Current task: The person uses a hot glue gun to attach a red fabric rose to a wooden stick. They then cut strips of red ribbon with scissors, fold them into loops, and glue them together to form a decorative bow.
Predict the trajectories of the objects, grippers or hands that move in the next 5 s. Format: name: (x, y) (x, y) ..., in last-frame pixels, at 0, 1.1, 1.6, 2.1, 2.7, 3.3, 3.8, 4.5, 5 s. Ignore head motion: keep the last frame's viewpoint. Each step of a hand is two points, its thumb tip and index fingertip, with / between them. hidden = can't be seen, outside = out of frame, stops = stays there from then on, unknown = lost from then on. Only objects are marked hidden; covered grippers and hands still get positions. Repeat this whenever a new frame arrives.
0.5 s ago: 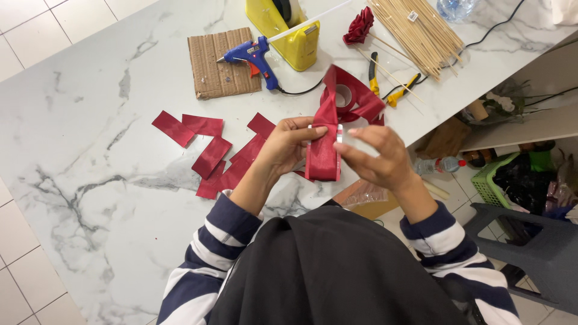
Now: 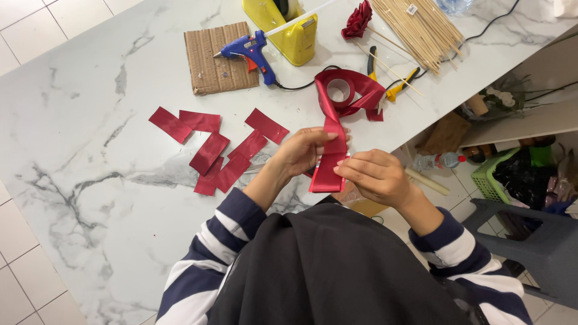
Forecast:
red satin ribbon: (332, 126) (340, 117) (334, 120) (343, 108) (341, 112) (325, 115) (321, 114) (262, 102) (253, 111)
ribbon-wrapped card template: (329, 172) (346, 144) (344, 153) (349, 148) (341, 148) (328, 154) (320, 149) (258, 141) (242, 160)
black-handled scissors: hidden (309, 166) (309, 166) (309, 166) (309, 166) (309, 166) (309, 166) (321, 154) (314, 175)
left hand: (337, 132)/(344, 132) (343, 118)/(345, 115) (343, 130)/(348, 126) (353, 117)/(352, 113) (346, 133)/(346, 112) (336, 130)/(340, 113) (323, 134)/(324, 133) (261, 123)/(265, 114) (245, 148)/(242, 112)
right hand: (346, 170)/(336, 171) (368, 139)/(365, 121) (361, 152)/(347, 154) (358, 148)/(357, 147) (350, 148)/(356, 130) (335, 135)/(340, 138) (332, 135)/(335, 139) (340, 173)/(342, 159) (326, 191)/(336, 196)

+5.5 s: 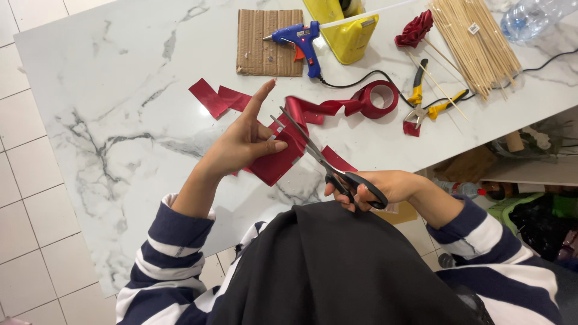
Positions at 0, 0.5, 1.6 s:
ribbon-wrapped card template: (275, 155) (274, 158) (274, 168)
black-handled scissors: (331, 168) (322, 174) (318, 180)
right hand: (357, 187)/(333, 196) (349, 204)/(334, 204) (354, 215)/(334, 214)

